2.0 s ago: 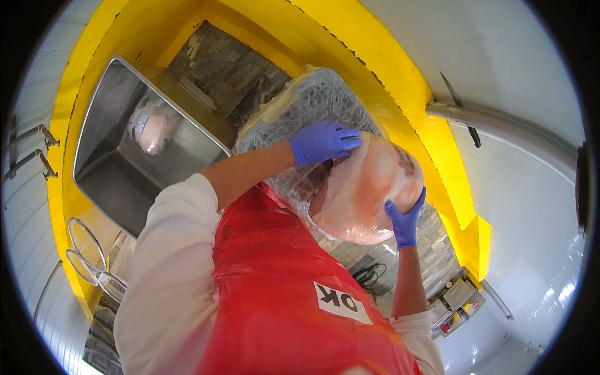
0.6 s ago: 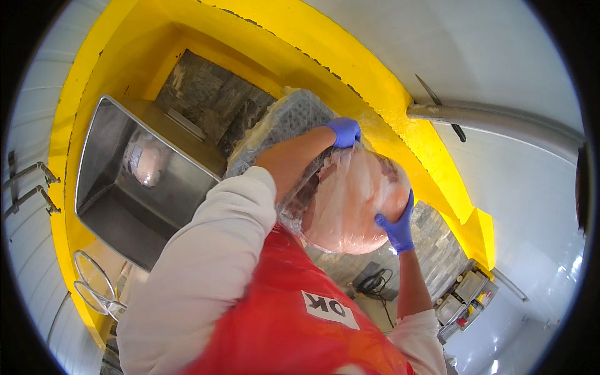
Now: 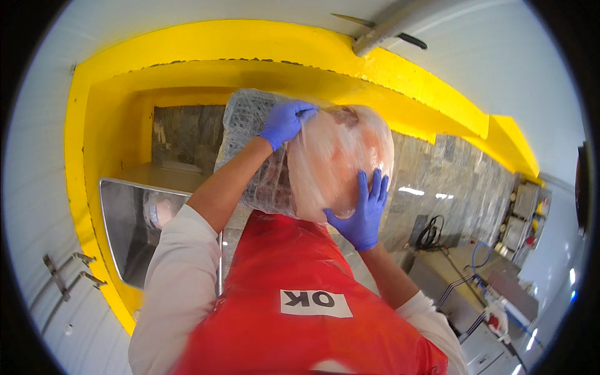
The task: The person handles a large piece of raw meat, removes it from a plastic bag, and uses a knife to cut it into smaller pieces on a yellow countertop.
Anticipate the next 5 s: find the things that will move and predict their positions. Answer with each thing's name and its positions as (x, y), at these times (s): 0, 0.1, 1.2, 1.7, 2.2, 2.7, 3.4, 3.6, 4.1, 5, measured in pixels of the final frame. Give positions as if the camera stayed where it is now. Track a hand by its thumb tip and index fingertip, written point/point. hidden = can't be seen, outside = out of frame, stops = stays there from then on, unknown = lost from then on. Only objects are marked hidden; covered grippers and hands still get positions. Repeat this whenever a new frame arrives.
large piece of raw meat: (339, 164) (342, 165) (344, 167) (351, 170) (350, 166) (341, 160) (347, 159) (347, 160) (341, 158) (247, 165)
clear plastic meat wrap: (334, 159) (337, 162) (347, 171) (355, 175) (350, 168) (339, 161) (344, 161) (344, 162) (338, 159) (255, 169)
left hand: (313, 114)/(313, 109) (326, 122)/(334, 115) (351, 172)/(370, 159) (357, 165)/(370, 143) (335, 125)/(352, 118) (311, 101)/(311, 98) (306, 108)/(307, 101) (300, 126)/(300, 110) (309, 151)/(303, 159) (212, 163)/(222, 147)
right hand: (331, 209)/(364, 174) (334, 205)/(364, 172) (351, 194)/(382, 185) (359, 199)/(375, 193) (354, 203)/(375, 192) (354, 206)/(381, 191) (359, 207)/(386, 190) (383, 188)/(398, 180) (387, 142)/(374, 148) (293, 172)/(296, 151)

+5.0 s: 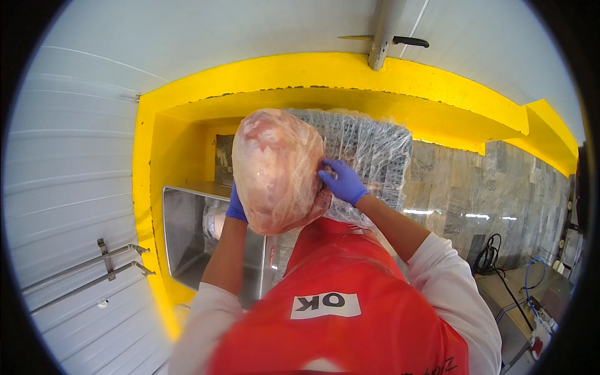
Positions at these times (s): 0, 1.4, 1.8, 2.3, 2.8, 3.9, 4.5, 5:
large piece of raw meat: (279, 171) hidden (273, 166) (272, 163) hidden (318, 175) (332, 172) (332, 172)
clear plastic meat wrap: (287, 173) (282, 163) (281, 165) (280, 162) (287, 165) (321, 176) (333, 169) (331, 165)
right hand: (319, 177)/(323, 159) (312, 109)/(313, 102) (300, 147)/(298, 141) (304, 146)/(306, 141) (317, 113)/(320, 113) (379, 149)/(373, 158) (373, 187)/(386, 168) (357, 181)/(359, 163)

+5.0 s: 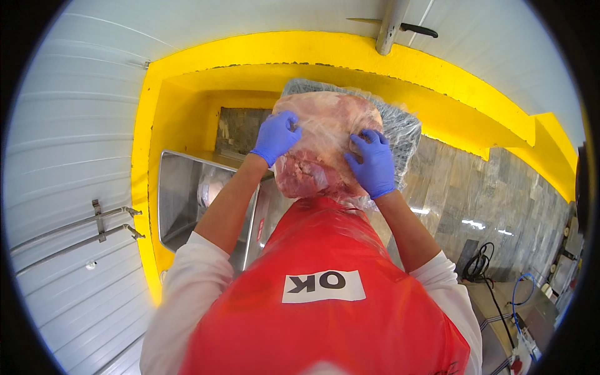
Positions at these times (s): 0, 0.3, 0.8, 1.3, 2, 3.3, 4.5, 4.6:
left hand: (298, 130)/(293, 124) (295, 124)/(291, 122) (295, 126)/(290, 118) (293, 125)/(287, 122) (297, 121)/(297, 114) (354, 185)/(364, 153) (322, 169)/(289, 130) (324, 168)/(292, 129)
right hand: (351, 155)/(354, 137) (355, 149)/(357, 133) (363, 142)/(359, 129) (355, 156)/(357, 127) (401, 262)/(404, 261) (397, 270)/(401, 268) (364, 176)/(366, 169) (365, 175)/(369, 170)

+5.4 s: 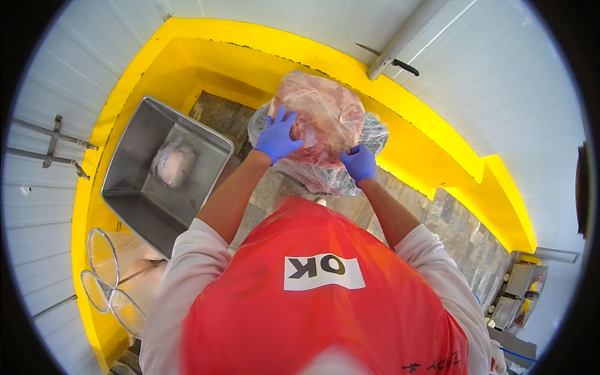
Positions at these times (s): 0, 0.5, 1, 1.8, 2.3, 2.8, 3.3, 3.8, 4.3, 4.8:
clear plastic meat wrap: (320, 122) (321, 118) (321, 115) (325, 118) (332, 122) (336, 126) (342, 127) (337, 129) (339, 128) (327, 145)
left hand: (301, 144)/(293, 112) (306, 143)/(298, 112) (304, 142)/(294, 111) (337, 122)/(336, 123) (360, 145)/(367, 143) (328, 139)/(320, 110) (332, 144)/(321, 124) (332, 137)/(324, 140) (379, 164)/(373, 163) (306, 165)/(301, 163)
right hand: (342, 154)/(353, 152) (341, 152)/(351, 143) (346, 140)/(348, 136) (361, 154)/(360, 150) (368, 125)/(361, 128) (354, 132)/(351, 136) (378, 140)/(373, 140) (365, 169)/(360, 163) (354, 142)/(350, 148) (384, 153)/(379, 156)

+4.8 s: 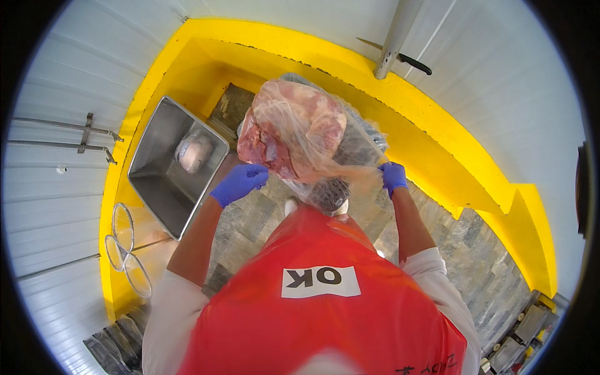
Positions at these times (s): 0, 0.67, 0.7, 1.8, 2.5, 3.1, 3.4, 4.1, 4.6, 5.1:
large piece of raw meat: (292, 129) (293, 128) (297, 125) (300, 139) (301, 138) stops
clear plastic meat wrap: (318, 151) (313, 142) (315, 140) (312, 151) (306, 142) (304, 138) (312, 136) (316, 134) (308, 123) (310, 121)
left hand: (266, 176)/(268, 173) (288, 183)/(277, 172) (290, 180)/(276, 169) (281, 139)/(251, 117) (281, 151)/(244, 137) (284, 150)/(245, 137) (284, 150)/(245, 140) (286, 144)/(246, 136) (286, 144)/(246, 134) (289, 149)/(247, 137)
right hand: (382, 166)/(376, 169) (343, 116)/(346, 109) (343, 113)/(345, 108) (358, 133)/(363, 122) (351, 106)/(351, 108) (331, 90)/(327, 90) (340, 90)/(337, 93) (337, 124)/(337, 118) (331, 62)/(332, 63) (339, 58)/(338, 60)

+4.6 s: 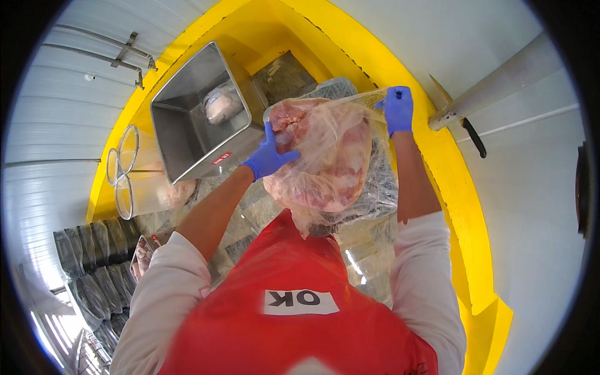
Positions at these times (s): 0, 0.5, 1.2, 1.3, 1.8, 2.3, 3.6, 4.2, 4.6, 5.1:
clear plastic meat wrap: (331, 142) (335, 139) (326, 151) (325, 150) (326, 153) (326, 155) (328, 155) (331, 155) (338, 157) (322, 151)
left hand: (298, 154)/(265, 124) (299, 160)/(265, 126) (299, 156)/(267, 122) (299, 155)/(267, 121) (304, 149)/(279, 114) (295, 184)/(300, 186) (282, 108)/(268, 105) (335, 164)/(332, 126) (342, 167)/(337, 127) (343, 166)/(338, 126)
right hand: (386, 88)/(387, 89) (398, 87)/(396, 87) (330, 100)/(330, 99) (330, 100)/(331, 99) (354, 101)/(356, 103) (351, 113)/(354, 110) (385, 168)/(381, 166) (392, 166)/(386, 172) (405, 166)/(405, 168) (362, 157)/(369, 162)

